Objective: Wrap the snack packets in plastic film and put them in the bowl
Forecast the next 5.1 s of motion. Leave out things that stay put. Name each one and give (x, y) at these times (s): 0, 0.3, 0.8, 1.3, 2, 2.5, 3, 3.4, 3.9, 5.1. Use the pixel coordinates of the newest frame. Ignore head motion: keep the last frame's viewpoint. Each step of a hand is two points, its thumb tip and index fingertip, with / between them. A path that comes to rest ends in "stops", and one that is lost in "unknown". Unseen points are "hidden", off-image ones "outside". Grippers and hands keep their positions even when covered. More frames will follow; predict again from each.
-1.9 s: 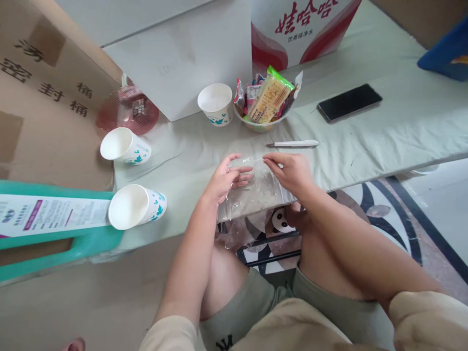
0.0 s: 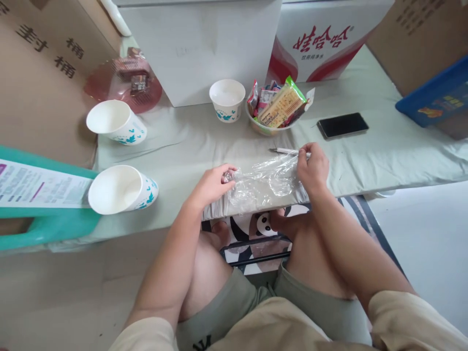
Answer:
clear plastic film sheet: (265, 181) (255, 173) (257, 173) (256, 185) (252, 182) (253, 183) (253, 183) (256, 183) (255, 182) (253, 180)
left hand: (235, 182)/(238, 175) (216, 167)/(218, 165) (229, 176)/(226, 166) (234, 175)/(235, 163) (231, 177)/(229, 178) (232, 174)/(233, 173) (233, 173)/(234, 178) (237, 179)/(232, 178) (229, 176)/(231, 179) (230, 180)/(230, 178)
right hand: (301, 149)/(299, 151) (297, 153)/(297, 153) (293, 151)/(296, 146) (289, 144)/(284, 144) (283, 152)/(279, 144) (281, 153)/(277, 147) (280, 152)/(277, 147) (283, 150)/(279, 147) (282, 163)/(287, 146) (283, 167)/(290, 141)

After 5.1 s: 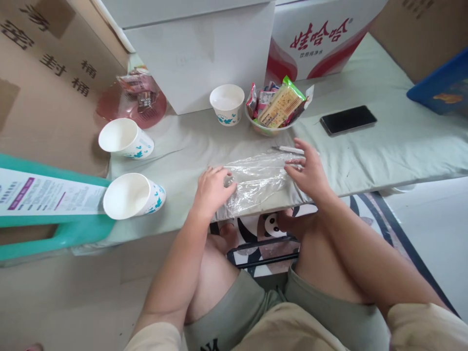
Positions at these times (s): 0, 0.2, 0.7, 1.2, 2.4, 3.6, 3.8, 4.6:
clear plastic film sheet: (257, 181) (259, 183) (257, 181) (249, 166) (252, 170) (244, 180) (247, 182) (249, 167)
left hand: (234, 183)/(234, 180) (230, 183)/(230, 185) (231, 182)/(230, 183) (217, 161)/(213, 162) (213, 166)/(217, 157) (228, 172)/(237, 167) (224, 168)/(230, 166) (244, 179)/(243, 170)
right hand: (286, 167)/(292, 141) (290, 161)/(296, 150) (292, 152)/(298, 155) (291, 158)/(290, 170) (291, 165)/(286, 162) (268, 223)/(250, 208) (266, 208)/(260, 211) (261, 177)/(263, 158)

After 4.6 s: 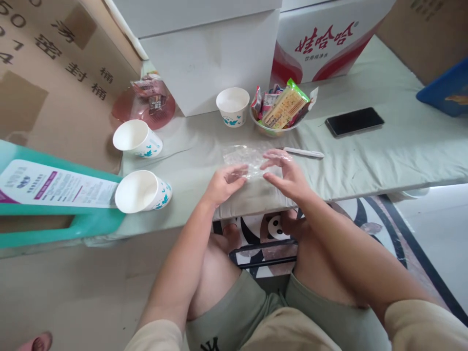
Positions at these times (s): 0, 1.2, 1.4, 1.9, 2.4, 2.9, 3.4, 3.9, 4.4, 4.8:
clear plastic film sheet: (252, 166) (254, 186) (254, 177) (251, 156) (242, 158) (237, 148) (228, 90) (228, 95) (227, 99) (233, 95)
left hand: (247, 177)/(247, 169) (236, 177)/(236, 154) (243, 167)/(240, 165) (231, 151)/(235, 149) (235, 160)/(242, 148) (237, 150)/(239, 147) (216, 132)/(219, 130) (218, 132)/(220, 136) (223, 139)/(221, 134) (227, 124)/(218, 108)
right hand: (263, 175)/(266, 157) (257, 180)/(263, 172) (255, 166)/(267, 164) (258, 149)/(263, 148) (251, 165)/(255, 165) (235, 152)/(243, 153) (234, 89)/(230, 88) unknown

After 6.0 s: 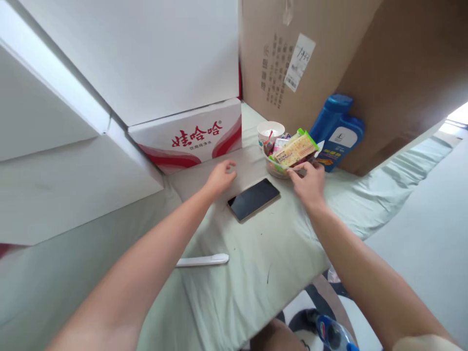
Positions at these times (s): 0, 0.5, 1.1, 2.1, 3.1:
green bowl full of snack packets: (291, 156) (261, 132) (247, 140) stops
white paper cup with teal print: hidden hidden hidden outside (143, 262)
left hand: (232, 175)/(235, 167) (217, 196)/(222, 188) (91, 298)/(88, 287) outside outside
right hand: (288, 170)/(292, 170) (262, 148)/(269, 142) (216, 230)/(209, 224) outside (135, 238)/(130, 247)

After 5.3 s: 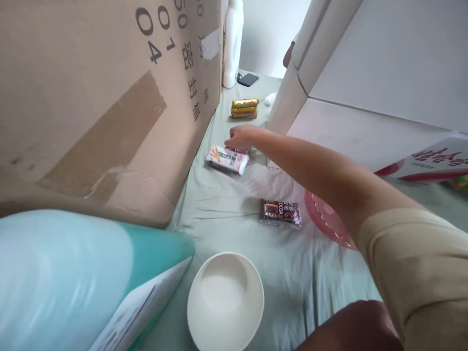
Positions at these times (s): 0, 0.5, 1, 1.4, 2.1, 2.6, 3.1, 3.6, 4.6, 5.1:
dark brown snack packets: (281, 212) (281, 212) (281, 212) (281, 212) (282, 210) (310, 227) (361, 260) (378, 284) (389, 271) (395, 303)
clear plastic film sheet: (282, 212) (282, 212) (282, 212) (282, 212) (283, 210) (314, 218) (363, 254) (383, 284) (402, 273) (403, 302)
reddish-brown snack packet bundle: (240, 149) (251, 191) stops
yellow snack packet bundle: (244, 108) (243, 127) (234, 155) (252, 166) stops
white pen-shaped craft knife: (408, 266) (408, 266) (408, 266) (408, 266) (412, 267) outside outside (447, 239) (458, 332) (423, 275)
right hand: (227, 132)/(231, 133) (236, 132)/(242, 118) (228, 164)/(235, 160) (387, 204)/(376, 193) (413, 270)/(400, 256) outside (463, 250)/(444, 235) (462, 248)/(433, 224) (463, 329)/(426, 338) (435, 285)/(419, 265)

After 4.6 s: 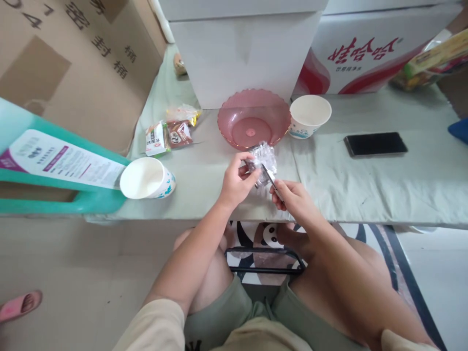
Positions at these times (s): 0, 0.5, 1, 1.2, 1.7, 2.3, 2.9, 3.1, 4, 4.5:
dark brown snack packets: (262, 164) (276, 188) (265, 178) (265, 179) (258, 174) (258, 175) (258, 175) (257, 177) (305, 173) (252, 131)
clear plastic film sheet: (263, 161) (275, 184) (262, 175) (257, 177) (265, 176) (255, 198) (245, 196) (242, 196) (249, 188) (267, 191)
white pen-shaped craft knife: (272, 181) (303, 167) (317, 174) (317, 174) (317, 174) (317, 174) (317, 174) (317, 174) hidden hidden
left hand: (261, 170)/(251, 160) (273, 185)/(266, 178) (248, 169)/(252, 158) (230, 171)/(236, 160) (241, 179)/(245, 171) (228, 196)/(232, 198) (228, 169)/(228, 167) (226, 160)/(227, 163) (218, 156)/(216, 160) (225, 173)/(230, 168)
right hand: (269, 177)/(270, 195) (309, 172)/(308, 163) (283, 189)/(272, 176) (290, 183)/(282, 184) (291, 179)/(285, 171) (289, 191)/(283, 172) (273, 186)/(269, 183) (255, 195)/(244, 192) (292, 164)/(290, 142) (247, 117)/(250, 101)

